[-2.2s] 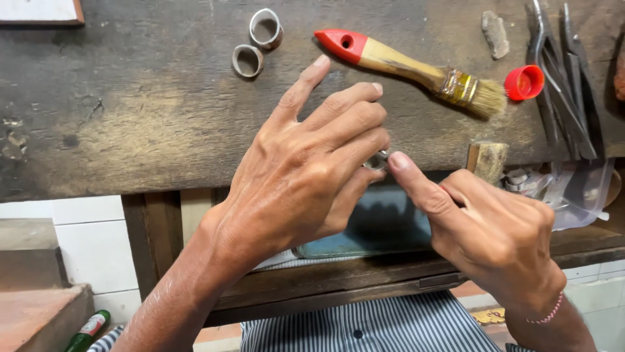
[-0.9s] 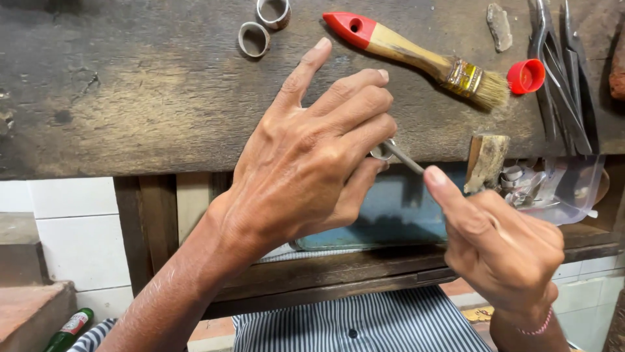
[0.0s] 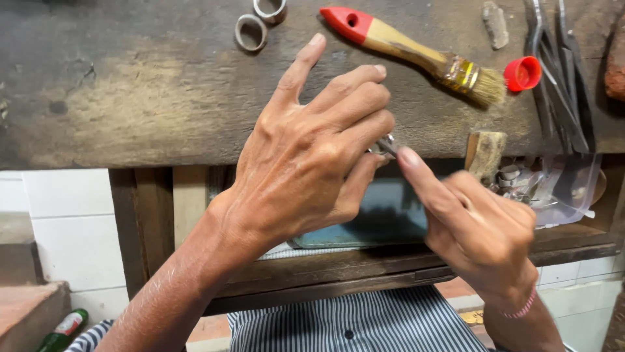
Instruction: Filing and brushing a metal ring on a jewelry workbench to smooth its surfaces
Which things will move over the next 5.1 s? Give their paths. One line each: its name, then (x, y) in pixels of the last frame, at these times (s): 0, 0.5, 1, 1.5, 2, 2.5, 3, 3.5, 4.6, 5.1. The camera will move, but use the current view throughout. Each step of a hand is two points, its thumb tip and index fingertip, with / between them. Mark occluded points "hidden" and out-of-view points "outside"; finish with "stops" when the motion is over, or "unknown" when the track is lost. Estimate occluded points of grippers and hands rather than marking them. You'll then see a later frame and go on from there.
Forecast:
wide silver ring: (383, 145) (385, 142) (387, 145) (449, 196) (445, 194) (452, 200) (468, 208) (452, 212) (448, 200) (446, 196)
thin metal needle file: (393, 149) (401, 162) (452, 166) (473, 200) (471, 195) (477, 184) (472, 172) (463, 172) (459, 184) (452, 195)
left hand: (375, 148)/(382, 132) (375, 146)/(381, 134) (382, 155)/(385, 140) (463, 214)/(483, 184) (454, 214)/(461, 181) (448, 203)/(451, 189) (457, 225)/(458, 211) (460, 233)/(457, 217) (456, 217)/(453, 206) (462, 212)/(456, 203)
right hand: (444, 177)/(408, 157) (479, 193)/(420, 171) (474, 188)/(473, 162) (453, 210)/(457, 203) (452, 207)/(453, 200) (465, 199)/(458, 194) (464, 190)/(452, 185) (459, 187)/(443, 185) (457, 196)/(449, 182) (452, 209)/(447, 197)

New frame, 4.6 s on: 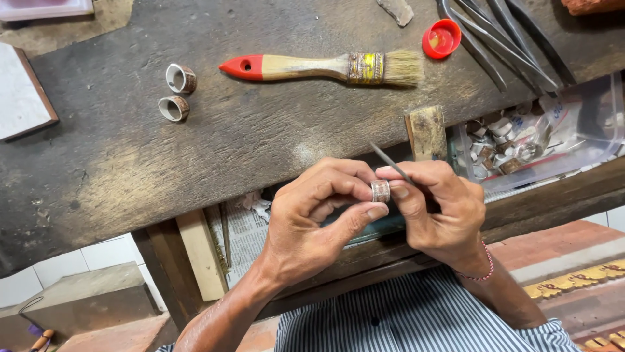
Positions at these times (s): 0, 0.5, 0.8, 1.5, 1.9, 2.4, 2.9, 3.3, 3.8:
wide silver ring: (380, 191) (379, 187) (381, 187) (375, 182) (352, 179) (327, 165) (330, 163) stops
thin metal needle file: (398, 169) (399, 180) (402, 181) (406, 171) (386, 169) (344, 149) stops
left hand: (379, 209)/(371, 200) (381, 203)/(371, 196) (381, 210)/(360, 168) (376, 202)/(371, 174) (356, 192)/(352, 165) (330, 185)/(318, 151) (334, 187)/(319, 150) (332, 186)/(317, 148) (337, 188)/(322, 151)
right hand: (397, 181)/(390, 169) (398, 194)/(398, 182) (400, 189)/(400, 184) (407, 182)/(400, 167) (405, 189)/(398, 159) (377, 181)/(357, 152) stops

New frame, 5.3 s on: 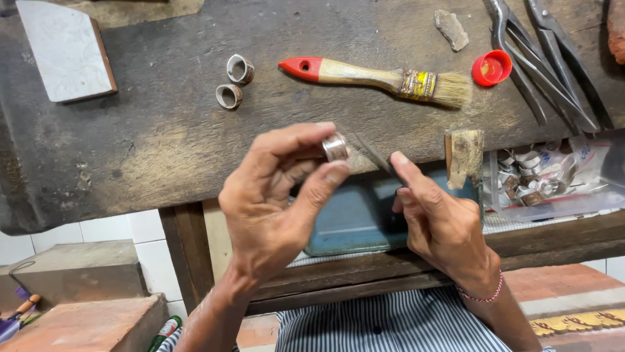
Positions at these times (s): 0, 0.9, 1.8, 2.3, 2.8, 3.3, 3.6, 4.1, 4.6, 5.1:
wide silver ring: (335, 148) (346, 166) (341, 165) (341, 166) stops
thin metal needle file: (386, 166) (385, 160) (385, 162) (379, 181) (376, 182) (371, 173) (382, 183) (386, 182) (378, 180) (372, 174)
left hand: (340, 171)/(323, 133) (354, 176)/(349, 145) (345, 169)/(338, 154) (335, 165)/(332, 158) (316, 168)/(329, 167) (322, 168)/(330, 171) (318, 163)/(330, 168) (327, 164)/(329, 171) stops
right hand: (406, 198)/(403, 163) (403, 192)/(397, 164) (422, 195)/(397, 173) (420, 213)/(395, 193) (416, 213)/(390, 192) (414, 196)/(379, 176) (433, 208)/(397, 193) (435, 211)/(402, 193) (423, 207)/(391, 191) (421, 198)/(381, 180)

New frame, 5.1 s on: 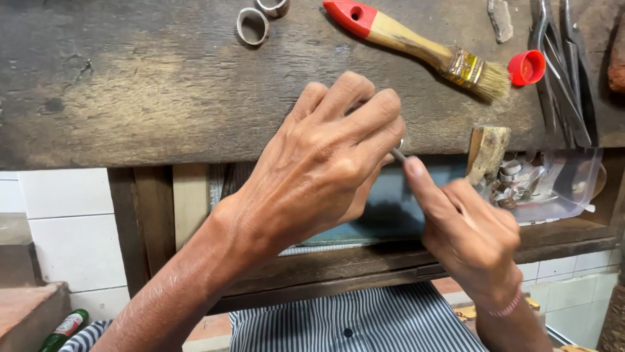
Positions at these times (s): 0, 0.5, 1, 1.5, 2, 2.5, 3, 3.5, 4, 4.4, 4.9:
thin metal needle file: (400, 156) (396, 152) (410, 156) (425, 160) (438, 163) (396, 150) (399, 148) (401, 145) (401, 153) (398, 144) (405, 148)
left hand: (377, 138)/(378, 146) (391, 139)/(381, 145) (390, 135)/(385, 144) (383, 140)/(387, 135) (386, 168)/(395, 126) (381, 147)/(387, 140) (384, 136)/(387, 136) (387, 145)/(389, 133) (381, 153)/(382, 139) (380, 152)/(382, 141) (379, 159)/(388, 136)
right hand: (450, 189)/(415, 164) (446, 178)/(411, 159) (438, 166)/(408, 148) (448, 166)/(406, 144) (467, 193)/(458, 174) (459, 176)/(414, 154) (444, 162)/(411, 144) (458, 172)/(418, 151) (467, 185)/(420, 162) (426, 178)/(416, 150) (457, 179)/(427, 158)

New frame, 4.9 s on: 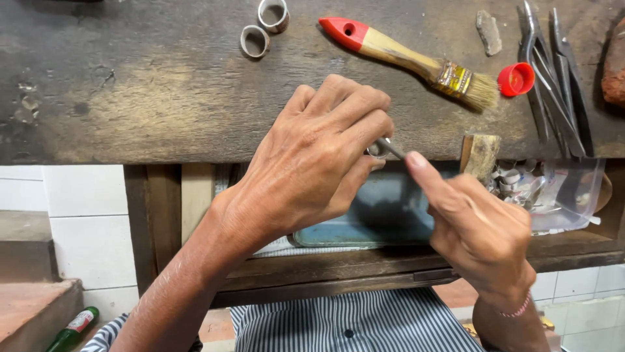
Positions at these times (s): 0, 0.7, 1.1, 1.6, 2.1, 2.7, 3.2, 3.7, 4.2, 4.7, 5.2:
thin metal needle file: (396, 152) (391, 152) (397, 156) (392, 151) (387, 153) (393, 146) (418, 166) (389, 145) (382, 136) (401, 143) (419, 150)
left hand: (371, 161)/(376, 139) (378, 152)/(370, 142) (379, 155)/(370, 142) (378, 153)/(369, 142) (366, 153)/(366, 142) (378, 159)/(375, 134) (390, 162)/(373, 134) (381, 152)/(375, 133) (373, 156)/(375, 133) (377, 156)/(375, 133) (388, 163)/(377, 125)
right hand: (445, 181)/(416, 160) (456, 175)/(409, 154) (469, 180)/(414, 161) (446, 175)/(408, 155) (434, 178)/(401, 159) (446, 174)/(413, 154) (456, 195)/(439, 175) (458, 170)/(405, 147) (424, 159)/(396, 136) (427, 157)/(398, 135) (478, 178)/(441, 159)

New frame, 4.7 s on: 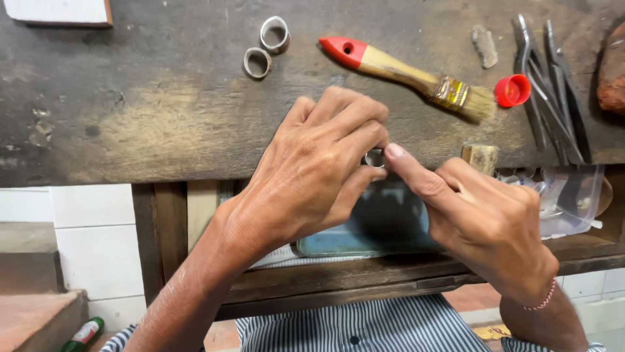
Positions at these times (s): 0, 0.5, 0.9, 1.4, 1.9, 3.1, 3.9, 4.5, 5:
thin metal needle file: (400, 157) (417, 163) (388, 151) (388, 151) (383, 154) (385, 157) (383, 154) (384, 152) (411, 177)
left hand: (377, 171)/(375, 149) (388, 177)/(377, 143) (385, 164)/(375, 148) (385, 166)/(378, 148) (372, 169)/(374, 151) (376, 173)/(372, 152) (376, 167)/(374, 152) (387, 170)/(371, 146) (388, 169)/(382, 147)
right hand: (426, 170)/(397, 150) (476, 190)/(440, 172) (432, 177)/(404, 153) (426, 181)/(406, 154) (438, 179)/(402, 158) (448, 177)/(400, 160) (440, 177)/(396, 158) (433, 176)/(402, 156) (456, 202)/(434, 187)

